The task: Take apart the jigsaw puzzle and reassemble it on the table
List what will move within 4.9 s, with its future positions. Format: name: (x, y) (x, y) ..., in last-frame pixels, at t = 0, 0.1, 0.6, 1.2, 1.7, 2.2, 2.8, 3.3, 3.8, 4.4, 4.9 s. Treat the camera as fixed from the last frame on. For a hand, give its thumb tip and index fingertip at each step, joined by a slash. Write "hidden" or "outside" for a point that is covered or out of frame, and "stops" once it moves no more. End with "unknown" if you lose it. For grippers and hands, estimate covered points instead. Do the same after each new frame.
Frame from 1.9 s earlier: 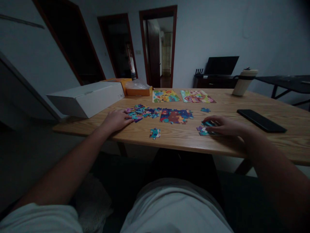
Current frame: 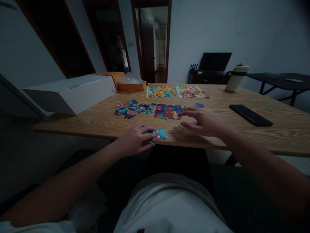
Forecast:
teal and white puzzle piece: (160, 134) (161, 137) (169, 129) (193, 120) (194, 120) (194, 121) (187, 122) stops
left hand: (153, 144)/(157, 138) (152, 143)/(158, 140) (164, 129)/(166, 129) (188, 121)/(190, 123) (186, 125)/(193, 125) (188, 127)/(193, 126) (186, 114)/(191, 108) (172, 118)/(175, 116) (173, 119)/(177, 118) (172, 120)/(176, 118) (173, 121)/(176, 121)
right hand: (182, 125)/(176, 119) (192, 121)/(188, 115) (201, 121)/(197, 118) (203, 128)/(200, 121) (203, 126)/(196, 121) (203, 126)/(196, 123) (198, 134)/(194, 116) (198, 132)/(194, 116) (197, 132)/(193, 118) (197, 135)/(191, 120) (196, 130)/(190, 119)

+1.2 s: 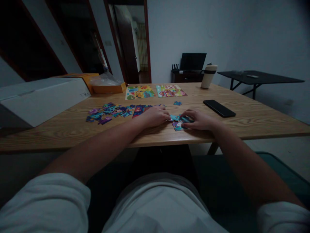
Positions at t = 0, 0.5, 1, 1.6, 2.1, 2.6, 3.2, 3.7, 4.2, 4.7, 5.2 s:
teal assembled puzzle section: (183, 123) (183, 123) (183, 123) (181, 123) (178, 122) (179, 122) (178, 124) (176, 122) (173, 120) stops
teal and white puzzle piece: (174, 119) (174, 119) (174, 120) (167, 121) stops
left hand: (167, 120)/(170, 122) (166, 125)/(173, 124) (168, 126)/(173, 125) (164, 114)/(169, 108) (152, 119)/(156, 117) (153, 121)/(157, 119) (152, 121)/(157, 119) (154, 122)/(157, 122) (154, 124)/(156, 124) stops
right hand: (182, 126)/(179, 119) (181, 124)/(175, 120) (180, 124)/(175, 122) (177, 132)/(173, 115) (177, 131)/(173, 115) (176, 131)/(172, 117) (176, 134)/(171, 119) (174, 129)/(170, 118) (168, 126)/(168, 120) stops

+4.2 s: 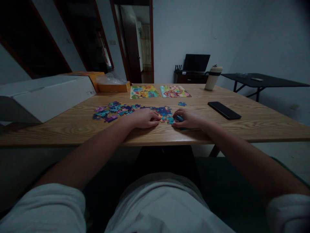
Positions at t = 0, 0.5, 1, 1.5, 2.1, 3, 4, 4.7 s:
teal assembled puzzle section: (179, 120) (178, 119) (179, 120) (178, 120) (178, 120) (188, 121) stops
blue puzzle piece: (182, 104) (182, 104) (182, 104) (182, 104) (182, 104) (182, 104) (182, 104) (190, 106)
left hand: (159, 123)/(161, 123) (160, 124)/(161, 124) (161, 124)/(163, 125) (166, 125)/(168, 125) (166, 122)/(169, 121) (166, 122)/(170, 121) (124, 100)/(125, 99) unknown
right hand: (172, 125)/(172, 120) (173, 125)/(172, 117) (172, 125)/(171, 118) (172, 123)/(168, 117) (171, 124)/(168, 119) (182, 124)/(175, 119) (183, 108)/(180, 109) (191, 108)/(189, 107)

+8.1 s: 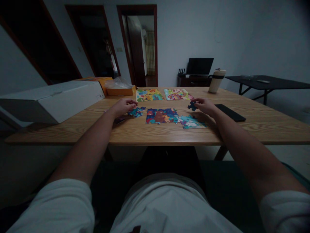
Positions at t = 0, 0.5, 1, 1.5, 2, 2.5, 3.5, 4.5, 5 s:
left hand: (137, 107)/(137, 106) (138, 107)/(139, 105) (134, 107)/(136, 106) (116, 106)/(119, 105) (114, 109)/(116, 109) (131, 112)/(132, 103) (130, 107)/(131, 98) (130, 112)/(130, 110) (131, 112)/(127, 111)
right hand: (193, 105)/(191, 103) (193, 105)/(191, 103) (196, 103)/(193, 103) (198, 108)/(197, 105) unknown

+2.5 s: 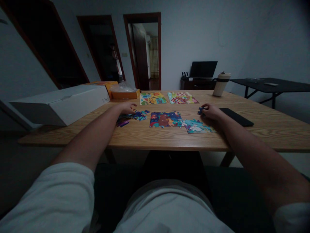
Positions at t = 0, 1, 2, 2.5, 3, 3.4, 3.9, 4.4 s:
teal and purple puzzle piece: hidden hidden hidden (132, 113) (136, 110) (136, 103) (169, 104) (177, 123)
left hand: (136, 114)/(137, 106) (135, 110)/(135, 101) (135, 115)/(134, 113) (135, 115)/(132, 114) (136, 114)/(137, 111) (140, 107)/(139, 100) (170, 107)/(169, 98) (183, 126)/(179, 124)

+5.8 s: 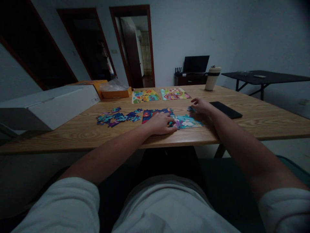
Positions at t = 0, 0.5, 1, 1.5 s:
left hand: (178, 129)/(175, 125) (173, 130)/(170, 127) (174, 130)/(169, 128) (172, 131)/(176, 132)
right hand: (191, 106)/(190, 102) (179, 128)/(177, 125) (177, 129)/(175, 126) (178, 129)/(174, 128)

